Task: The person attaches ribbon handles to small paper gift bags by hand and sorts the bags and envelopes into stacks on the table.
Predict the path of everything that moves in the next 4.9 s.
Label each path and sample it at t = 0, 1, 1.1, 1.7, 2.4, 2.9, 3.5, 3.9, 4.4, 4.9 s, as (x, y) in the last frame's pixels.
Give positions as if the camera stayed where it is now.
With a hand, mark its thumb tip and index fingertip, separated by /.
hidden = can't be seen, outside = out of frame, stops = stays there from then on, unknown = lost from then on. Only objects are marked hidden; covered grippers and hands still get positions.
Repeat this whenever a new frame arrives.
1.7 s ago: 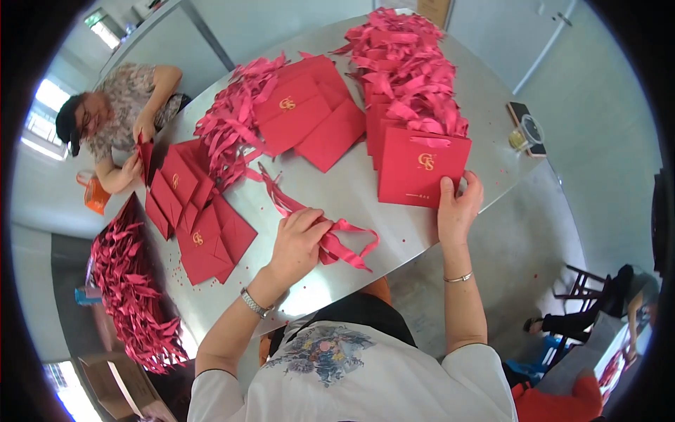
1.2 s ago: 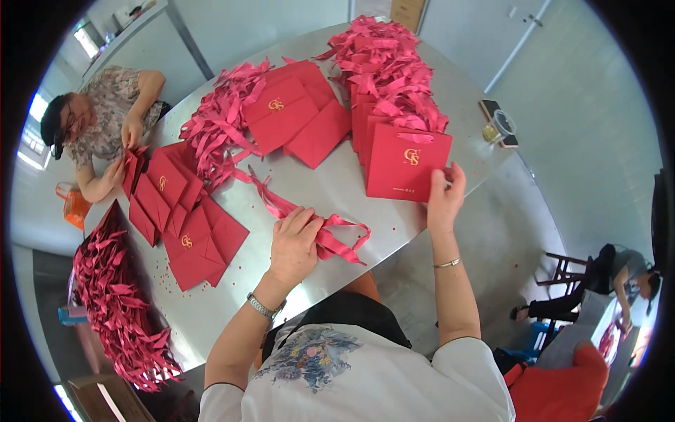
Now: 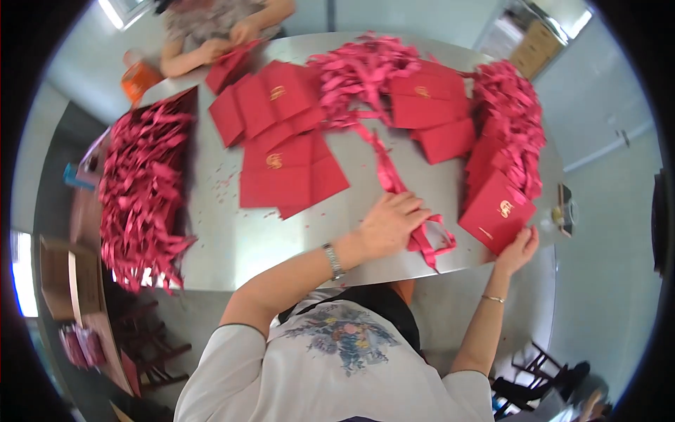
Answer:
red gift bag with gold logo: (276, 172) (287, 221) (287, 223) (299, 226) (296, 241) (295, 247) (296, 250) (294, 250) (301, 247) (303, 256)
pink satin ribbon: (418, 237) (390, 168) (386, 168) (409, 240) (378, 208) (377, 215) (374, 216) (371, 227) (371, 224) (378, 281)
left hand: (408, 228)/(425, 213) (317, 250)/(302, 216) (317, 253)/(303, 219) (296, 208)/(293, 183) (298, 214)/(296, 199) (299, 218)/(302, 207) (298, 220)/(304, 210) (288, 214)/(296, 213) (294, 207)/(299, 203) (263, 189)/(265, 191)
right hand: (527, 229)/(531, 225) (389, 167)/(394, 153) (388, 175)/(389, 163) (378, 189)/(367, 175) (321, 207)/(326, 204) (310, 216)/(318, 219) (307, 217)/(316, 219) (294, 221)/(306, 221) (296, 213)/(302, 195) (306, 222)/(313, 202)

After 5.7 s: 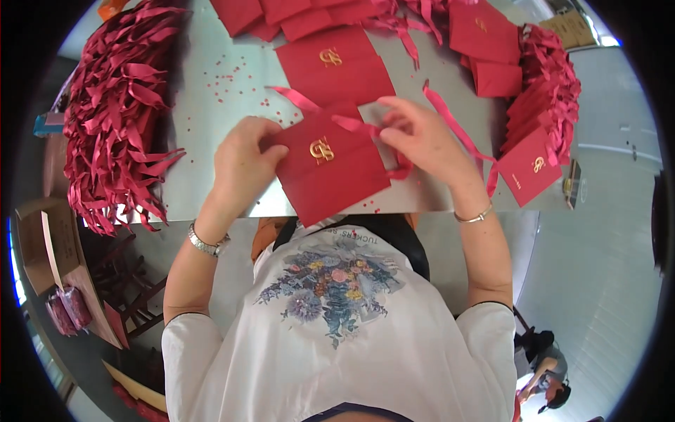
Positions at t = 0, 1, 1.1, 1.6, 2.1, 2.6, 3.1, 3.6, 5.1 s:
red gift bag with gold logo: (328, 164) (323, 160) (325, 159) (332, 168) (347, 181) (348, 182) (350, 181) (347, 178) (348, 160)
pink satin ribbon: (364, 129) (370, 134) (372, 131) (362, 131) (370, 139) (368, 139) (377, 142) (369, 133) (364, 123)
left hand: (279, 150)/(274, 134) (274, 146)/(267, 134) (275, 145)/(269, 131) (284, 155)/(278, 142) (309, 170)/(311, 158) (307, 173)/(308, 160) (307, 179)/(310, 169) (305, 173)/(310, 163) (305, 165)/(310, 155)
right hand: (386, 133)/(382, 107) (419, 223)/(418, 216) (407, 192)/(403, 181) (376, 178)/(382, 171) (323, 165)/(327, 160) (322, 166)/(327, 159) (324, 178)/(326, 171) (315, 167)/(321, 169) (317, 163)/(311, 150)

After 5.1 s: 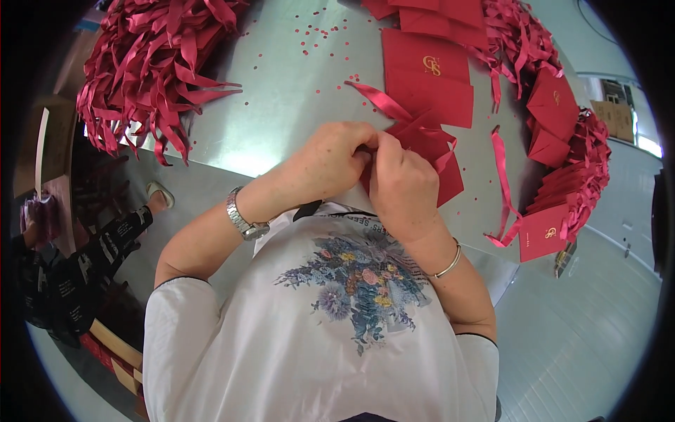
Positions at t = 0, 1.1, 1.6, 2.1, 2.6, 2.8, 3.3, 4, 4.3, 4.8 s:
red gift bag with gold logo: (412, 169) (408, 179) (410, 173) (416, 173) (413, 167) (412, 169) (403, 153) (394, 148) stops
pink satin ribbon: (443, 142) (444, 143) (449, 139) (458, 148) (444, 166) (445, 168) (436, 161) (400, 139) (381, 135) (377, 121)
left hand: (367, 155)/(375, 147) (368, 154)/(370, 147) (372, 150)/(383, 146) (378, 153)/(383, 152) (364, 142)/(369, 139) (363, 142)/(368, 140) (347, 134)/(353, 129) (309, 98)/(311, 96) (289, 73)/(290, 70) (340, 67)/(360, 58)
right hand: (381, 158)/(381, 145) (381, 159)/(390, 164) (380, 155)/(390, 145) (376, 164)/(395, 146) (416, 204)/(421, 190) (436, 192)/(433, 196) (400, 196)/(409, 190) (382, 198)/(402, 182) stops

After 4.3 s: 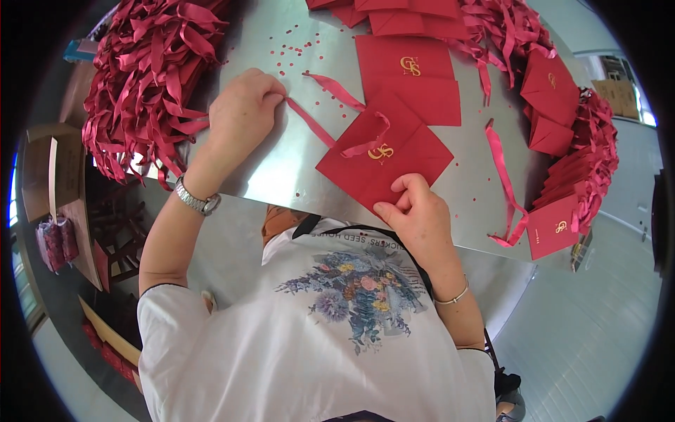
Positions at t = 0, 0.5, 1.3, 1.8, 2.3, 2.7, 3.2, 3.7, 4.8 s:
red gift bag with gold logo: (385, 156) (386, 156) (386, 164) (379, 158) (400, 136) (397, 136) (378, 158) (380, 164) (377, 172)
pink satin ribbon: (369, 143) (361, 131) (303, 123) (303, 123) (372, 56) (374, 55) (360, 75) stops
pink satin ribbon: (507, 185) (507, 185) (521, 214) (496, 194) (456, 174) (476, 238) (408, 214) (400, 221) (405, 227)
left hand: (272, 94)/(273, 91) (318, 82)/(336, 70) (336, 216)/(349, 170) (372, 203)/(367, 153) (312, 123)/(361, 115) (379, 113)/(381, 81) (382, 117)/(378, 98) (375, 119)/(373, 105) (373, 129)/(376, 113)
right hand: (378, 207)/(396, 193) (379, 208)/(394, 194) (490, 128)/(501, 130) (430, 141)/(438, 140) (384, 233)/(393, 234) (539, 192)/(540, 179) (403, 124)/(405, 119) (389, 121)/(395, 121) (393, 132)/(397, 134)

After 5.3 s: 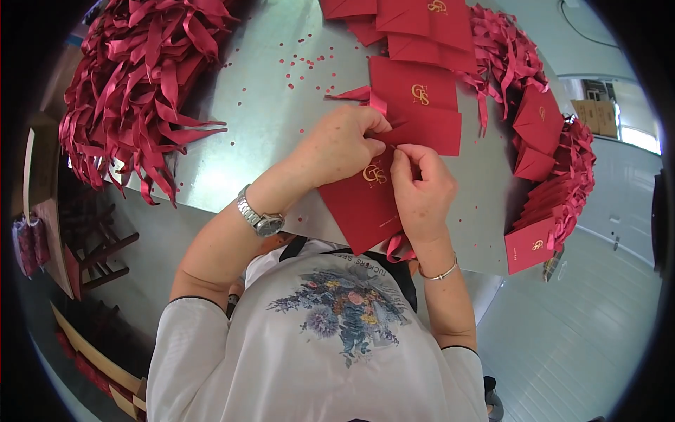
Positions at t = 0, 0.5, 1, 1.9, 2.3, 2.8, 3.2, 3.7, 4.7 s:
red gift bag with gold logo: (373, 190) (376, 187) (388, 197) (393, 206) (390, 224) (386, 235) (390, 228) (395, 190) (398, 182)
pink satin ribbon: (367, 96) (367, 96) (367, 96) (366, 136) (366, 154) (386, 141) (402, 142) (377, 115) (376, 110)
pink satin ribbon: (398, 249) (398, 244) (421, 243) (422, 242) (401, 159) (414, 202) (431, 214) (436, 172) (427, 206)
left hand: (379, 147)/(381, 133) (378, 143)/(382, 128) (395, 154)/(395, 148) (406, 167)/(413, 161) (345, 129)/(353, 118) (355, 213)/(357, 192) (351, 196)/(352, 185) (368, 170)/(364, 155) (367, 160)/(367, 144)
right hand: (397, 154)/(402, 151) (395, 143)/(401, 146) (407, 141)/(411, 128) (419, 165)/(426, 159) (416, 189)/(423, 176) (406, 197)/(416, 180) (427, 222)/(441, 179) (455, 247)/(462, 217) (481, 232)/(477, 215)

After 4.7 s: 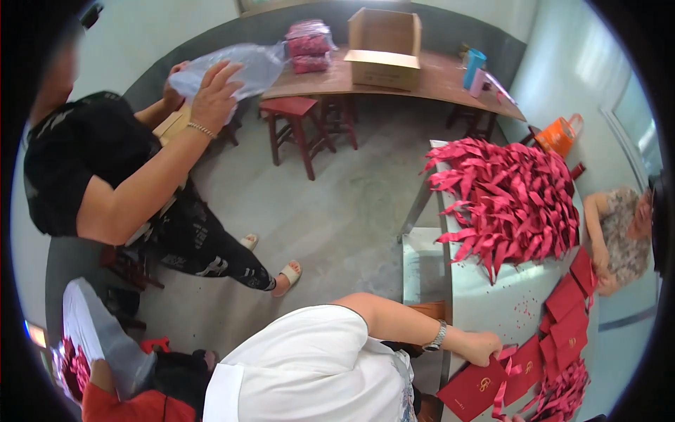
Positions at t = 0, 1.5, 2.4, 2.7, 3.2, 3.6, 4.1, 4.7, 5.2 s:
pink satin ribbon: (501, 392) (501, 376) (498, 384) (499, 380) (504, 383) (497, 385) (484, 385) (486, 378) (482, 377)
left hand: (482, 364)/(489, 360) (477, 366)/(481, 362) (477, 358)/(484, 358) (477, 357)/(484, 358) (490, 358)/(490, 362) (481, 362)/(481, 362) (480, 343)/(484, 345) (488, 312)/(494, 315) (469, 364)/(483, 364)
right hand: (504, 421)/(508, 415) (481, 390)/(487, 386) (477, 370)/(476, 376) (478, 367)/(475, 372) (481, 370)/(481, 374) (476, 371)/(476, 376) (453, 397)/(480, 399) (454, 399)/(480, 400) (490, 377)/(476, 381)

